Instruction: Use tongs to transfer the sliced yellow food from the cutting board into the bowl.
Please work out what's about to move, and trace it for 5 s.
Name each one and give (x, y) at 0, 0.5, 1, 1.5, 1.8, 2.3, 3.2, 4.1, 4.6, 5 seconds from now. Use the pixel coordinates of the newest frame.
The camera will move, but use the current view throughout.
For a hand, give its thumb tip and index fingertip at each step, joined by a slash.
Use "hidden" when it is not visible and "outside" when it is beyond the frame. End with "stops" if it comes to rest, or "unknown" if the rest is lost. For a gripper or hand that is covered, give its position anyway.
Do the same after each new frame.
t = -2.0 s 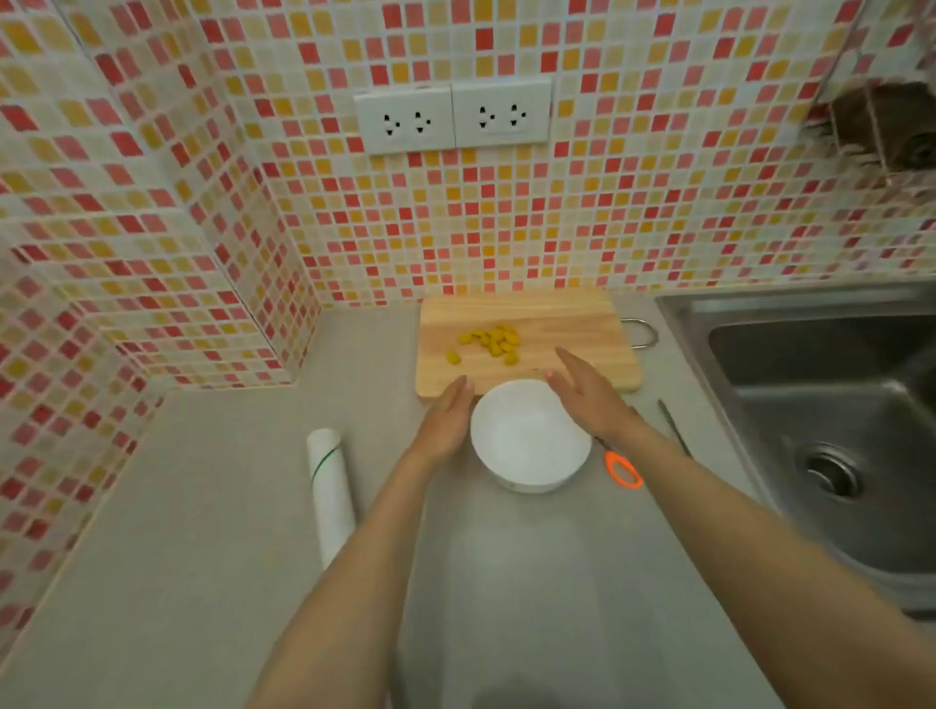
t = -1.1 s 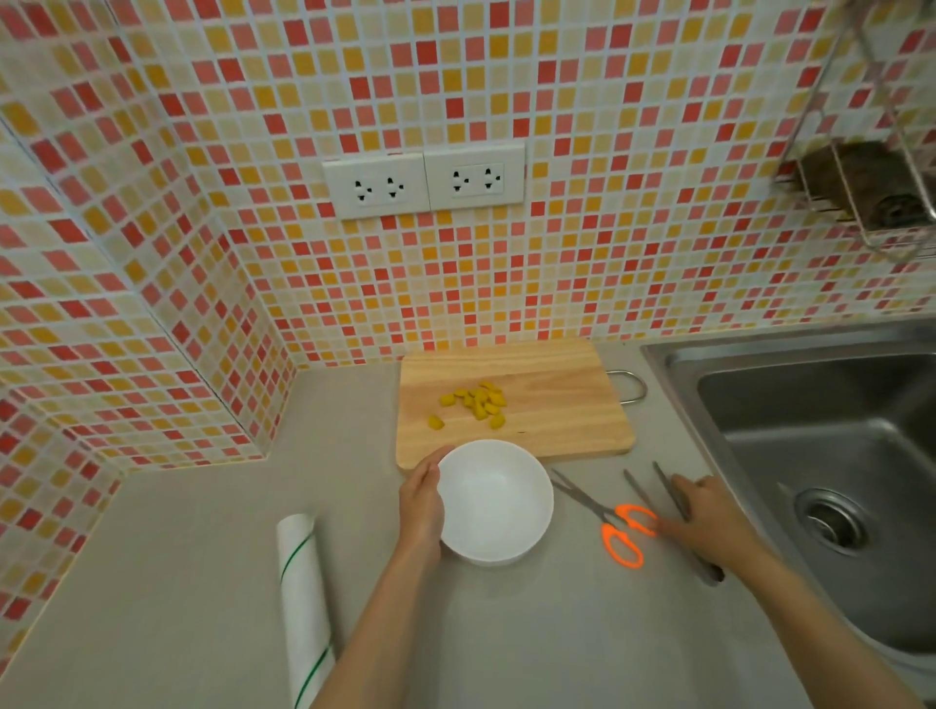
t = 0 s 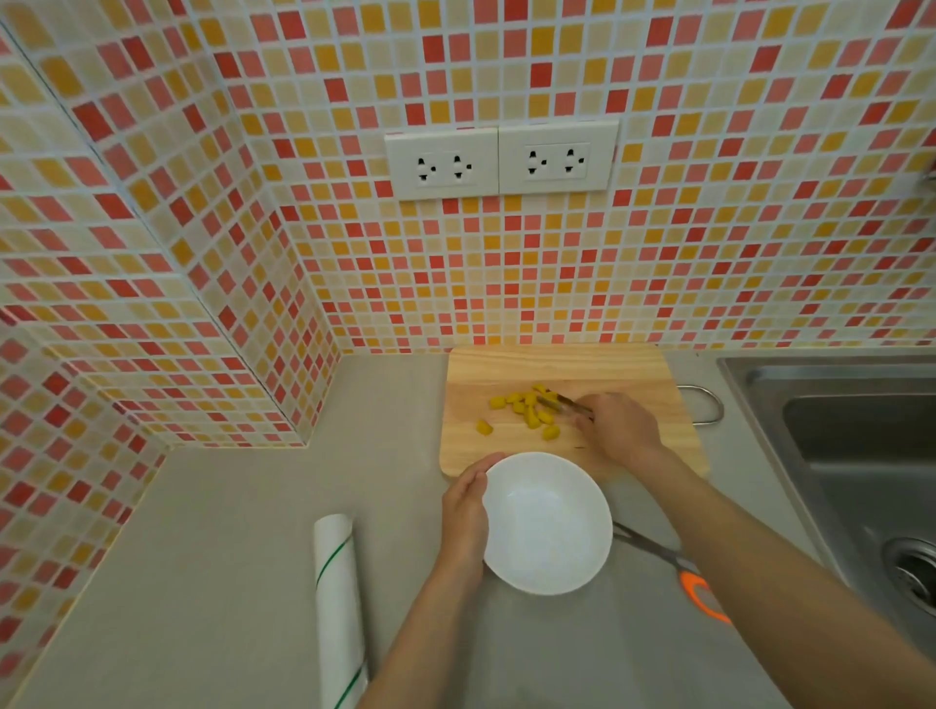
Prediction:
metal tongs: (576, 408) (583, 499) (571, 426) (574, 432) (582, 505) (573, 438) (590, 428) (566, 459) (590, 428) (560, 411)
left hand: (487, 478)/(505, 459) (488, 476)/(508, 460) (484, 478)/(505, 460) (484, 479)/(507, 459) (489, 479)/(509, 461) (486, 477)/(510, 460) (490, 478)/(510, 455) (476, 460)/(511, 454) stops
right hand: (574, 407)/(575, 410) (580, 501)/(559, 486) (563, 435)/(564, 413) (568, 426)/(564, 423) (570, 499)/(554, 470) (565, 438)/(565, 429) (577, 433)/(574, 421) (555, 453)/(546, 442) (576, 425)/(580, 399) (550, 405)/(553, 398)

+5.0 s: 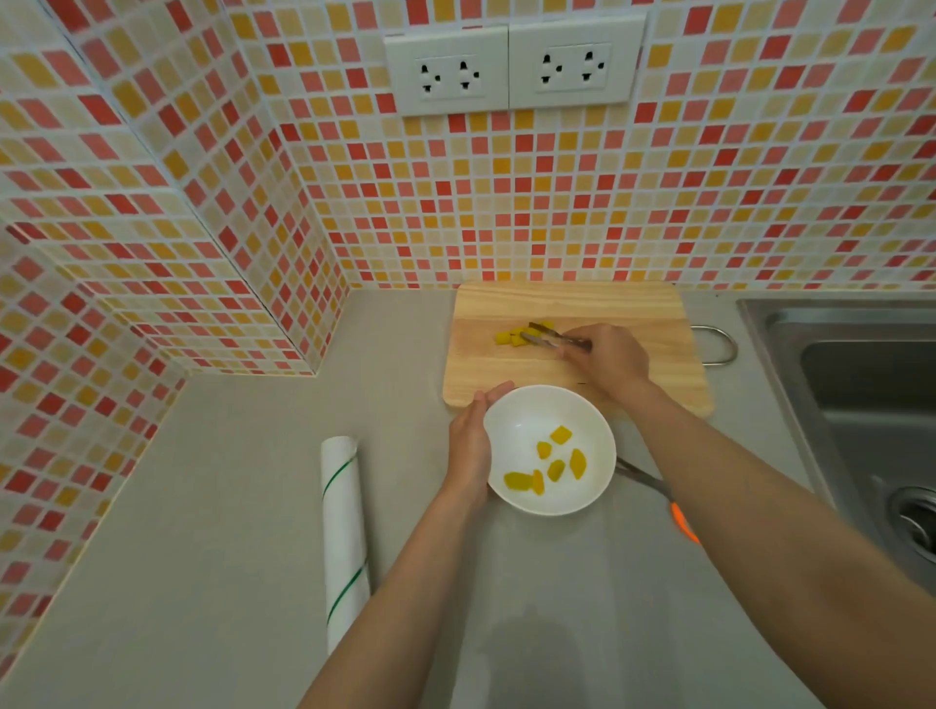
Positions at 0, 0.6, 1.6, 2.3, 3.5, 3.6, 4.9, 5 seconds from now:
metal tongs: (560, 339) (596, 416) (583, 367) (562, 341) (589, 348) (569, 341) (602, 367) (611, 344)
right hand: (556, 341)/(560, 335) (590, 437)/(584, 401) (584, 369)/(584, 364) (549, 344)/(555, 340) (580, 360)/(586, 338) (558, 346)/(565, 329) (592, 384)/(595, 348) (605, 355)/(619, 330)

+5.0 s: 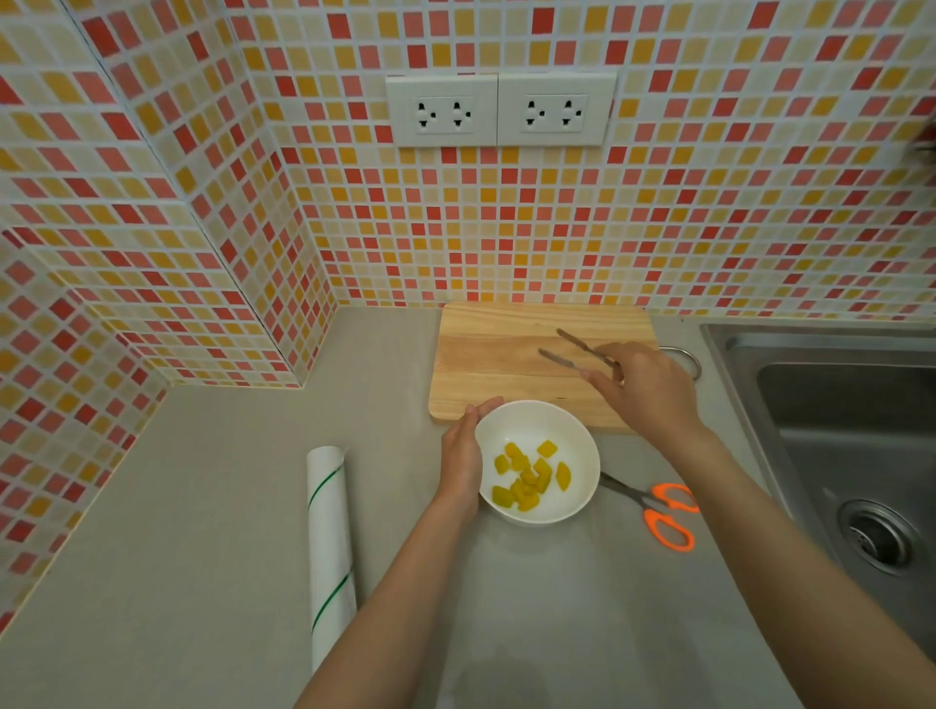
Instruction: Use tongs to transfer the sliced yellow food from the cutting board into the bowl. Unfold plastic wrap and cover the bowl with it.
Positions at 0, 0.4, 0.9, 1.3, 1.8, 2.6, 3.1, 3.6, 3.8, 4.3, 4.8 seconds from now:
metal tongs: (588, 360) (594, 381) (599, 387) (620, 426) stops
white plastic wrap roll with green stripe: (331, 553) (331, 553) (331, 553) (331, 553) (331, 612) (519, 450) (526, 466) (521, 483) (509, 485) (498, 477) (482, 467)
left hand: (471, 407)/(503, 400) (473, 407)/(506, 403) (476, 411)/(506, 406) (424, 422)/(428, 405) (318, 468)/(329, 439) (506, 405)/(526, 404) (524, 418)/(526, 393) (534, 429)/(528, 391) (518, 430)/(519, 395) (526, 433)/(526, 442) (495, 396)/(516, 436)
right hand: (583, 370)/(595, 347) (590, 392)/(606, 383) (591, 396)/(615, 362) (411, 513)/(405, 508) (336, 599)/(346, 613) (534, 435)/(532, 432) (557, 438)/(549, 457) (555, 399)/(547, 419) (550, 403)/(550, 424) (574, 385)/(563, 407) (539, 452)/(536, 465)

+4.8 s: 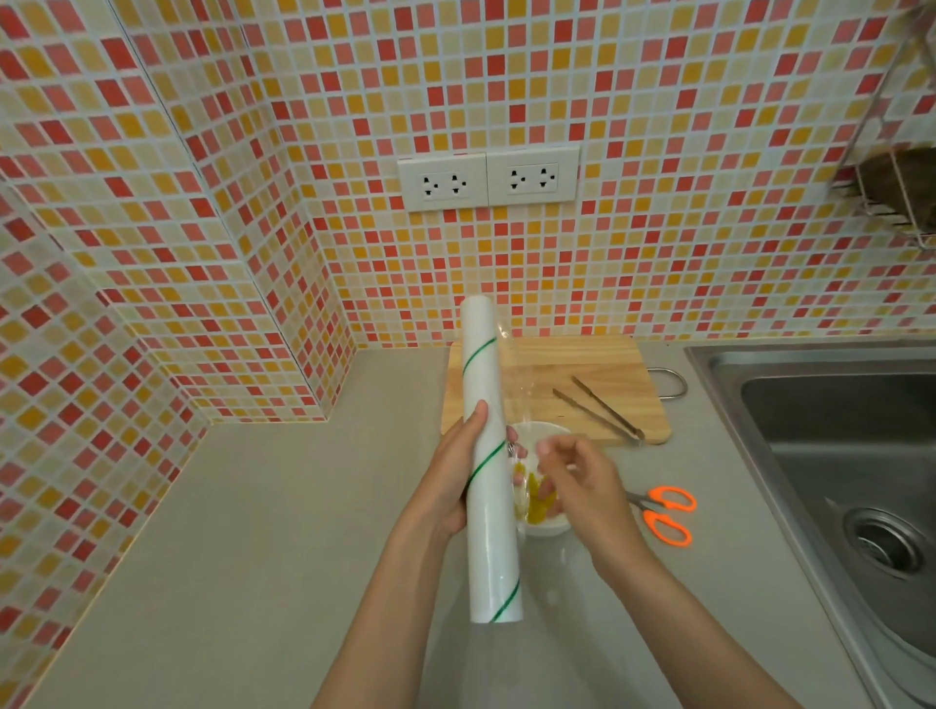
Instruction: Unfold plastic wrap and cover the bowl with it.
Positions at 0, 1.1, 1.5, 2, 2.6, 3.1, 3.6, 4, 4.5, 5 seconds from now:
white plastic wrap roll with green stripe: (488, 460) (455, 456) (452, 453) (453, 448) (455, 435) (454, 439) (452, 450) (446, 461) (457, 462) (454, 480)
left hand: (496, 400)/(516, 435) (485, 410)/(490, 423) (474, 411)/(480, 410) (486, 421)/(479, 407) (465, 415)/(455, 381) (473, 431)/(451, 376) (469, 436)/(460, 393) (462, 459)/(459, 418) (474, 456)/(468, 426) (475, 455)/(472, 429)
right hand: (536, 445)/(534, 457) (504, 395)/(491, 415) (537, 386)/(526, 406) (560, 375)/(547, 392) (612, 368)/(597, 379) (619, 376)/(607, 386) (628, 401)/(622, 417) (615, 438)/(609, 448) (577, 463)/(574, 453) (579, 454)/(580, 463)

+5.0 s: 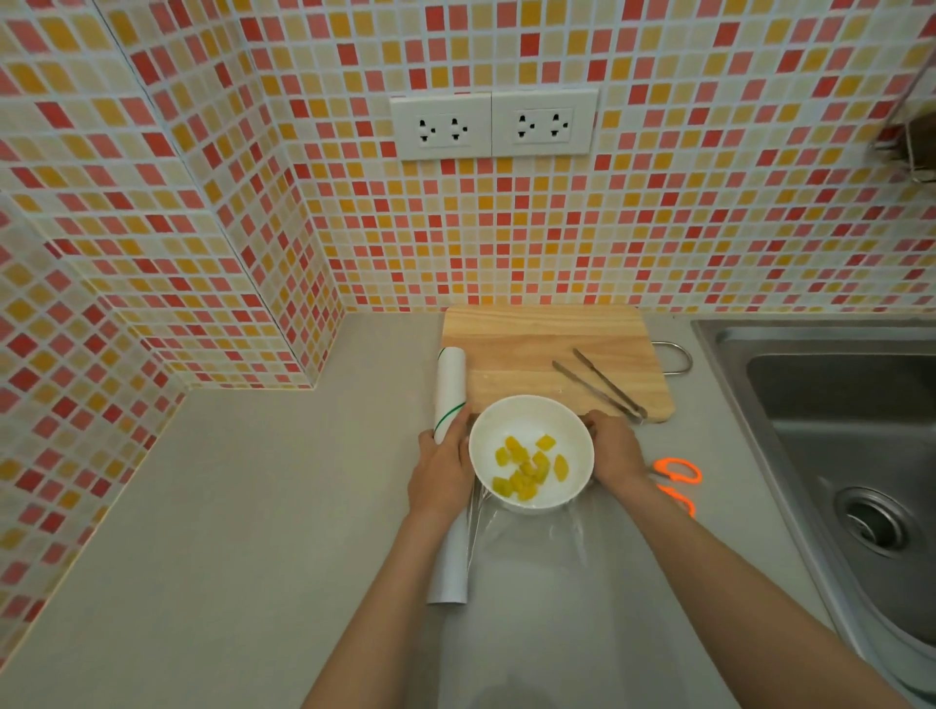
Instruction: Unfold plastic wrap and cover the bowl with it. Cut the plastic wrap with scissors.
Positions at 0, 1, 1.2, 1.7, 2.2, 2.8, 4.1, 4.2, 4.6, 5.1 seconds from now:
white plastic wrap roll with green stripe: (449, 469) (443, 471) (443, 471) (446, 472) (446, 472) (450, 464) (430, 466) stops
left hand: (470, 431)/(467, 402) (462, 431)/(463, 405) (463, 432)/(467, 407) (464, 430)/(463, 406) (463, 432)/(462, 406) (464, 423)/(470, 401) (441, 441)/(447, 404) stops
right hand: (578, 431)/(578, 440) (595, 389)/(549, 398) (620, 397)/(590, 405) (618, 421)/(591, 403) (524, 467)/(605, 400) (506, 498)/(581, 404) (503, 502)/(526, 381) (504, 504)/(526, 381) (669, 453)/(676, 440) (644, 482)/(654, 457)

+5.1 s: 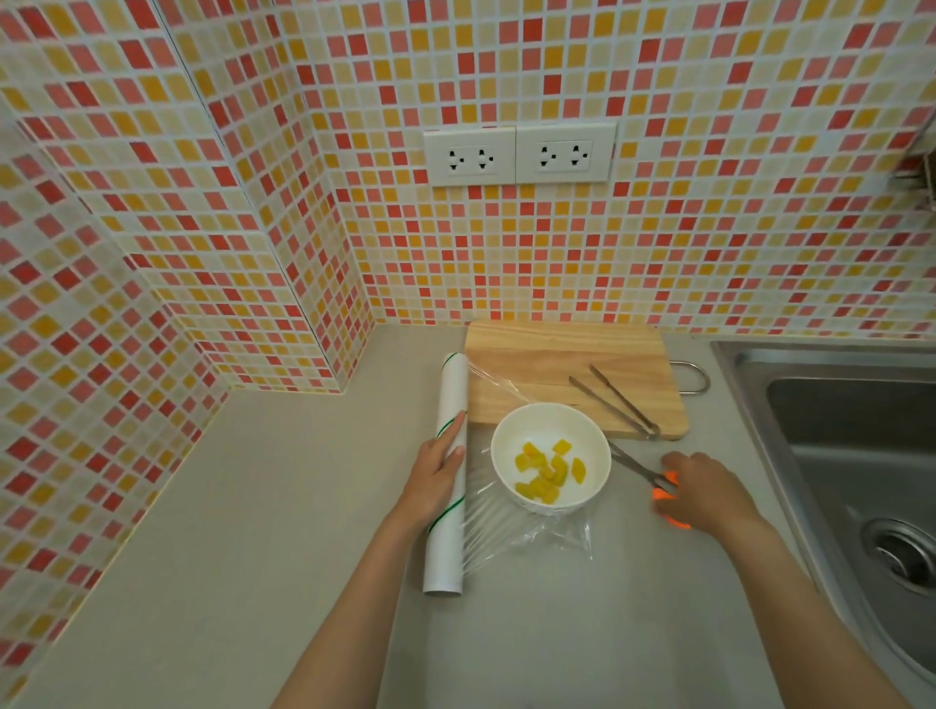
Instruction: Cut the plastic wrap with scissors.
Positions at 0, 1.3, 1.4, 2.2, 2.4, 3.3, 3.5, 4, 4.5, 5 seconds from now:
orange-handled scissors: (657, 479) (522, 643) (516, 621) (478, 558) (471, 547) (446, 491) (442, 474) (439, 441) (435, 409) (424, 387)
white plastic wrap roll with green stripe: (449, 469) (446, 466) (448, 468) (447, 479) (443, 481) (426, 483) (421, 482) (415, 484) (402, 489) (387, 500)
left hand: (459, 447)/(459, 413) (456, 445)/(457, 412) (455, 447)/(457, 415) (449, 452)/(451, 421) (445, 453)/(449, 423) (425, 456)/(428, 422) (423, 454)/(424, 419) (416, 456)/(418, 423) (404, 461)/(407, 425) (386, 469)/(390, 429)
right hand: (655, 498)/(667, 474) (509, 672)/(519, 666) (496, 641)/(514, 646) (451, 561)/(478, 586) (444, 549)/(476, 579) (425, 475)/(447, 520) (421, 457)/(439, 499) (419, 421)/(433, 458) (420, 386)/(431, 424) (406, 367)/(423, 399)

